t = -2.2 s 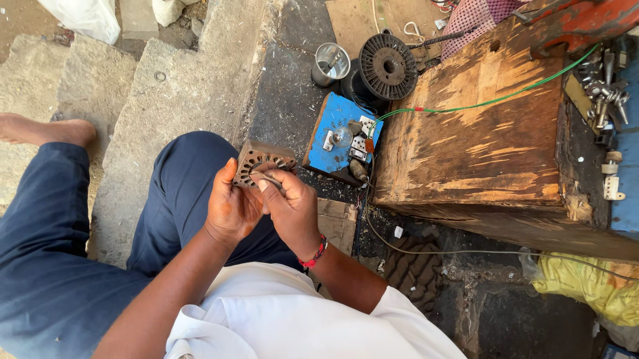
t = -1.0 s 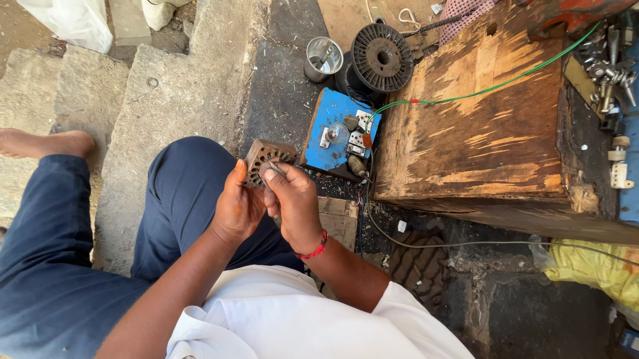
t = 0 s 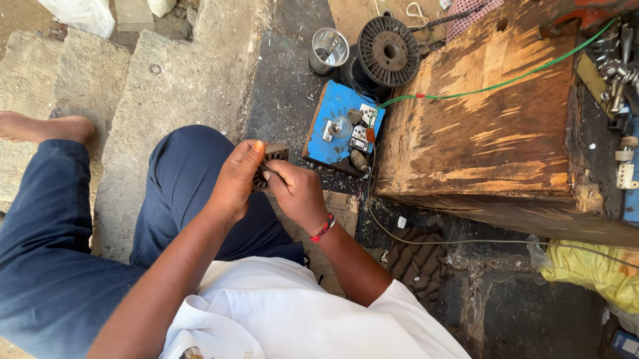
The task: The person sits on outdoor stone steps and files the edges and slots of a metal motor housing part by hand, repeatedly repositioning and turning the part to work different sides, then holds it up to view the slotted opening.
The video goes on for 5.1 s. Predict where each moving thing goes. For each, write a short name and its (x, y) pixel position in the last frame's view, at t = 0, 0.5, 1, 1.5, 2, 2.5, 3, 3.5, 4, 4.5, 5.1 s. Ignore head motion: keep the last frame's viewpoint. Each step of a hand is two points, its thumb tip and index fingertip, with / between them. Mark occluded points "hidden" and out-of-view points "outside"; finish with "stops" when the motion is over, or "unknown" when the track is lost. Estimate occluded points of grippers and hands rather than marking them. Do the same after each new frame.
slotted metal motor stator: (269, 163) (257, 160) (256, 160) (259, 159) (266, 156) (267, 158) (277, 153) (274, 153) (275, 154) (268, 153) (266, 167)
folded sandpaper piece: (268, 170) (264, 168) (259, 173) (261, 172) (266, 168) (264, 173) (276, 166) (271, 169) (271, 167) (262, 172) (314, 176)
left hand: (260, 139)/(274, 145) (232, 132)/(261, 135) (233, 135)/(255, 134) (238, 139)/(261, 138) (243, 140)/(266, 141) (247, 141)/(268, 140) (261, 138)/(278, 139) (257, 139)/(275, 141) (254, 140)/(271, 143) (246, 133)/(265, 136) (233, 131)/(264, 141)
right hand: (265, 170)/(264, 163) (263, 171)/(263, 159) (255, 177)/(252, 167) (259, 174)/(250, 172) (261, 173)/(251, 173) (262, 174)/(252, 175) (270, 169)/(260, 172) (268, 168)/(259, 170) (268, 169)/(257, 171) (267, 179)/(256, 179) (316, 182)/(307, 174)

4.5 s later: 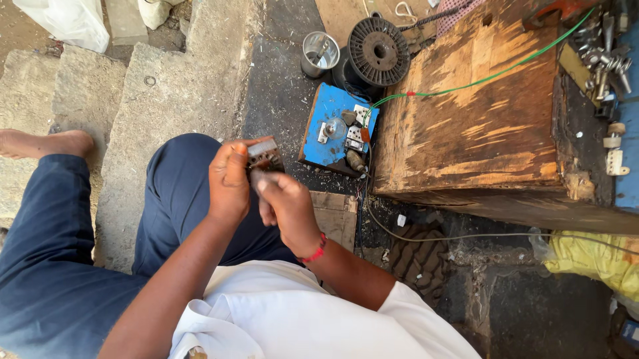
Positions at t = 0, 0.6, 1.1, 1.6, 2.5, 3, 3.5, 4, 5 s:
slotted metal motor stator: (264, 158) (262, 172) (263, 172) (269, 170) (269, 164) (276, 164) (282, 161) (282, 163) (276, 167)
folded sandpaper piece: (259, 177) (310, 178) (297, 174) (271, 185) (278, 178) (281, 180) (285, 177) (281, 180) (272, 188)
left hand: (241, 139)/(259, 141) (228, 138)/(258, 145) (229, 141)/(260, 148) (241, 153)/(267, 148) (260, 156)/(275, 148) (276, 158)/(283, 148) (289, 155)/(289, 142) (290, 157)/(289, 143) (280, 158)/(282, 152)
right hand: (264, 183)/(253, 183) (312, 184)/(302, 176) (299, 180)/(298, 170) (274, 191)/(272, 181) (270, 180)/(267, 176) (271, 176)/(263, 179) (275, 171)/(268, 179) (273, 173)/(266, 179) (267, 184)/(263, 181)

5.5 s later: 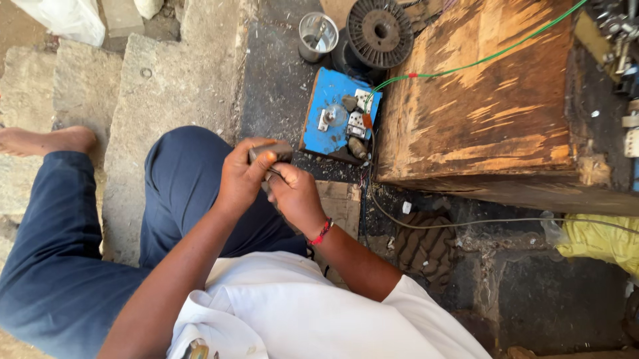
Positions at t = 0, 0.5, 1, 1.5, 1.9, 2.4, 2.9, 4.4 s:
slotted metal motor stator: (273, 153) (272, 158) (277, 168) (274, 170) (274, 172) (269, 170) stops
folded sandpaper piece: (275, 173) (290, 162) (306, 151) (296, 158) (291, 155) (280, 161) (283, 159) (272, 157)
left hand: (279, 148)/(279, 138) (276, 148)/(276, 139) (253, 137)/(277, 141) (269, 160)/(279, 142) (275, 158)/(283, 142) (273, 157)/(278, 138) stops
right hand: (265, 170)/(259, 174) (262, 170)/(256, 177) (306, 153)/(298, 146) (287, 155)/(284, 145) (280, 152)/(275, 142) (271, 151)/(269, 141) (271, 147)/(272, 139) (264, 161)/(254, 147)

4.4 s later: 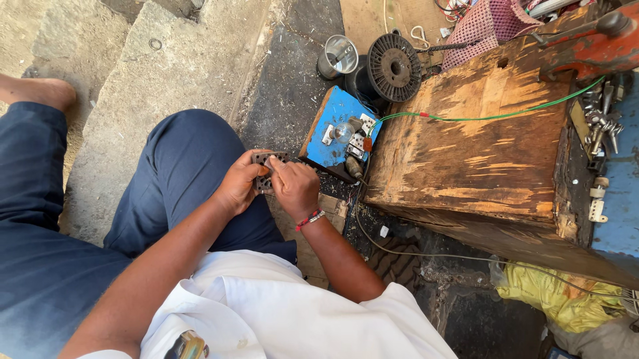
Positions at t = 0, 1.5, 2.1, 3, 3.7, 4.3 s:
slotted metal motor stator: (267, 171) (272, 177) (276, 176) stops
folded sandpaper piece: (279, 160) (273, 167) (308, 158) (298, 163) (288, 170) hidden
left hand: (274, 161)/(281, 141) (283, 176)/(294, 153) (279, 175)/(291, 149) (291, 176)/(296, 155) (288, 178)/(297, 153) (287, 179)/(297, 154)
right hand: (269, 161)/(264, 146) (275, 167)/(268, 157) (306, 147)/(294, 141) (294, 174)/(289, 162) (294, 178)/(286, 167) (292, 178)/(285, 168)

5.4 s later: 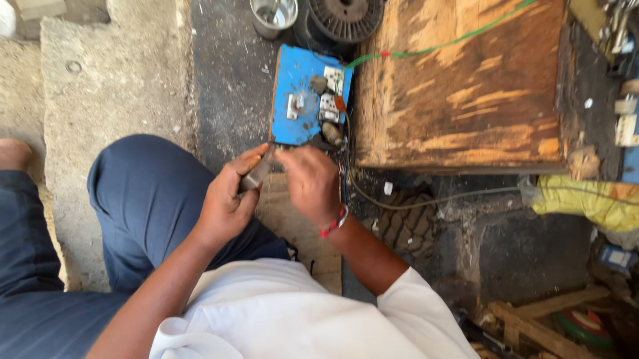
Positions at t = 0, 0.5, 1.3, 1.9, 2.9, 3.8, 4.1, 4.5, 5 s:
slotted metal motor stator: (260, 169) (262, 164) (272, 166) (274, 158) (266, 160) (242, 147) (239, 150) (237, 155) (240, 156)
folded sandpaper piece: hidden hidden (305, 127) (296, 97) (280, 101) (257, 151) (246, 162) (247, 160) hidden
left hand: (252, 186)/(257, 160) (252, 182)/(258, 158) (261, 186)/(267, 161) (271, 186)/(271, 146) (265, 177)/(274, 152) (251, 165)/(236, 146) (247, 166)/(230, 150) (246, 170)/(228, 154) (248, 173)/(231, 157)
right hand: (283, 174)/(272, 163) (292, 177)/(275, 167) (305, 132)/(298, 123) (300, 103)/(292, 85) (286, 112)/(278, 90) (261, 153)/(258, 146) (255, 167)/(239, 160) (255, 171)/(236, 169) (260, 176)/(242, 172)

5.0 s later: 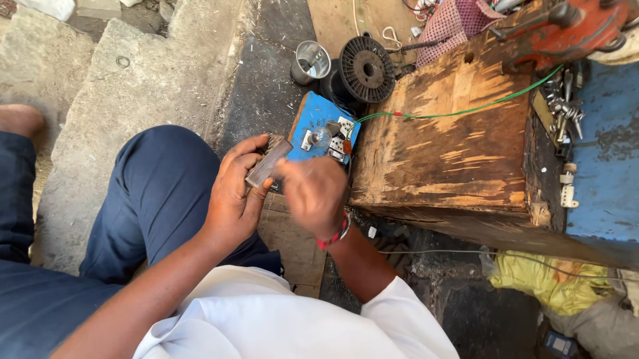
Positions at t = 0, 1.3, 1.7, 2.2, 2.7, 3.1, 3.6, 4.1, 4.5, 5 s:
slotted metal motor stator: (269, 163) (271, 169) (275, 169) (273, 165) (271, 166) (272, 169) (289, 179) (287, 173) (276, 173) (275, 173)
folded sandpaper piece: hidden hidden (291, 173) (291, 170) (287, 171) (312, 154) (339, 136) (314, 128) (316, 132) (321, 134)
left hand: (271, 179)/(262, 161) (273, 183)/(266, 163) (276, 184)/(268, 163) (273, 181)/(267, 159) (272, 181)/(266, 160) (272, 183)/(269, 162) (289, 196)/(291, 172) (289, 197)/(290, 176) (282, 198)/(281, 191) (283, 197)/(280, 185)
right hand: (283, 183)/(275, 171) (281, 192)/(275, 179) (287, 184)/(283, 175) (287, 184)/(282, 174) (286, 183)/(279, 173) (286, 185)/(279, 176) (337, 143)/(332, 134) (316, 130)/(308, 122) (323, 137)/(313, 125) (324, 138)/(316, 131)

